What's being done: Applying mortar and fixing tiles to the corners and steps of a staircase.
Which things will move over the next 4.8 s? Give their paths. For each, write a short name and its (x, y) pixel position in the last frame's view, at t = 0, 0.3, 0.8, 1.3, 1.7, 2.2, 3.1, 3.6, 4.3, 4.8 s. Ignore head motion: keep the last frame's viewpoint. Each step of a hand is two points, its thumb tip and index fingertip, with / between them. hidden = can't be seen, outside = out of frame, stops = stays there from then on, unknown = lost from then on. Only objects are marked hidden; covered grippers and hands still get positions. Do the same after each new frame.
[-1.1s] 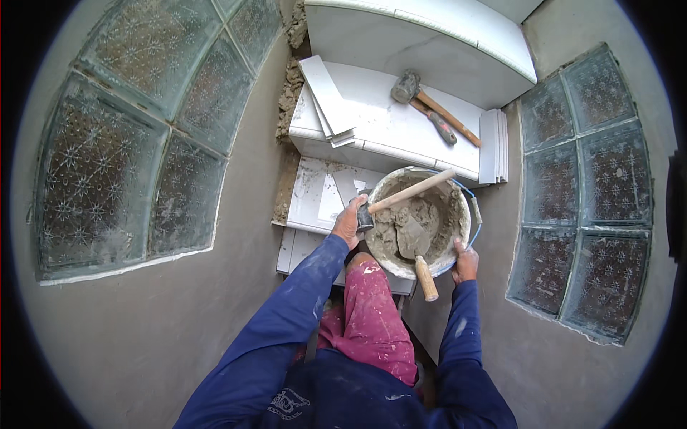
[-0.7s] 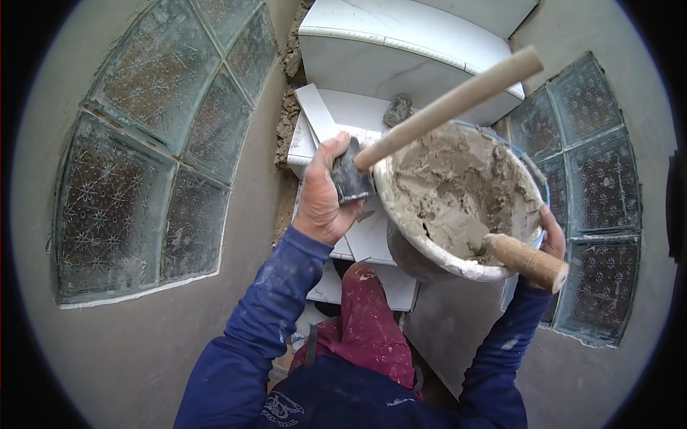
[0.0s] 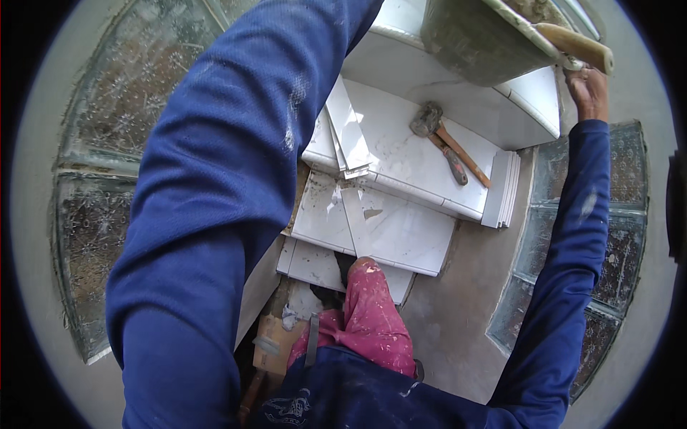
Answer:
black rubber mallet with pale wooden handle: (349, 232) (328, 238) (307, 245) (323, 224) (332, 216) (350, 210) (355, 216) (360, 221) stops
stack of white tile strips: (347, 131) (347, 131) (347, 131) (347, 131) (347, 131) (347, 131) (347, 131) (347, 131) (355, 150) (360, 200)
single white tile strip: (357, 222) (357, 222) (358, 205) (357, 204) (358, 205) (378, 200) (379, 198) (366, 195) (370, 211) (370, 211)
left hand: outside (318, 16)/(341, 36) (286, 248)/(292, 251) (314, 209)/(313, 214) (327, 204)/(321, 201) (343, 202)/(331, 186) (349, 208)/(334, 192) (349, 209)/(333, 193) (334, 214)/(316, 201) (356, 174)/(368, 165)
right hand: (583, 47)/(572, 33) (569, 103)/(560, 86) (370, 215)/(377, 193) (390, 203)/(388, 186) (393, 199)/(391, 185) (407, 200)/(408, 186) (407, 202)/(409, 188) (387, 197)/(389, 181) (361, 146)/(357, 124) (357, 187)/(363, 174)

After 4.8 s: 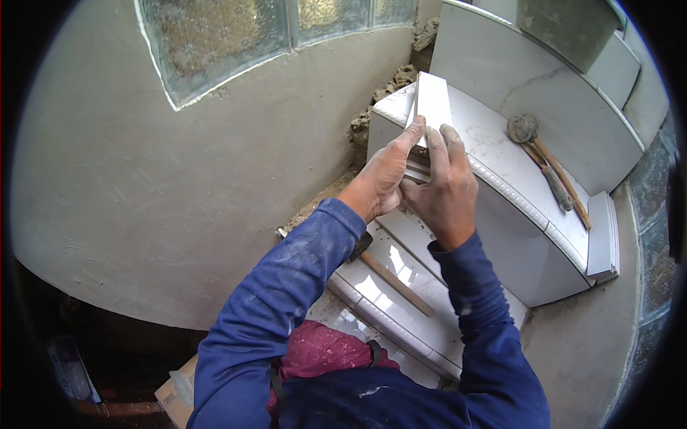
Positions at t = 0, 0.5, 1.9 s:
stack of white tile strips: (429, 120) (446, 109) (457, 112)
left hand: (425, 127)/(440, 145) (442, 125)/(407, 130) (450, 143)/(433, 116)
right hand: (414, 172)/(435, 128) (413, 151)/(448, 128) (455, 149)/(477, 117)

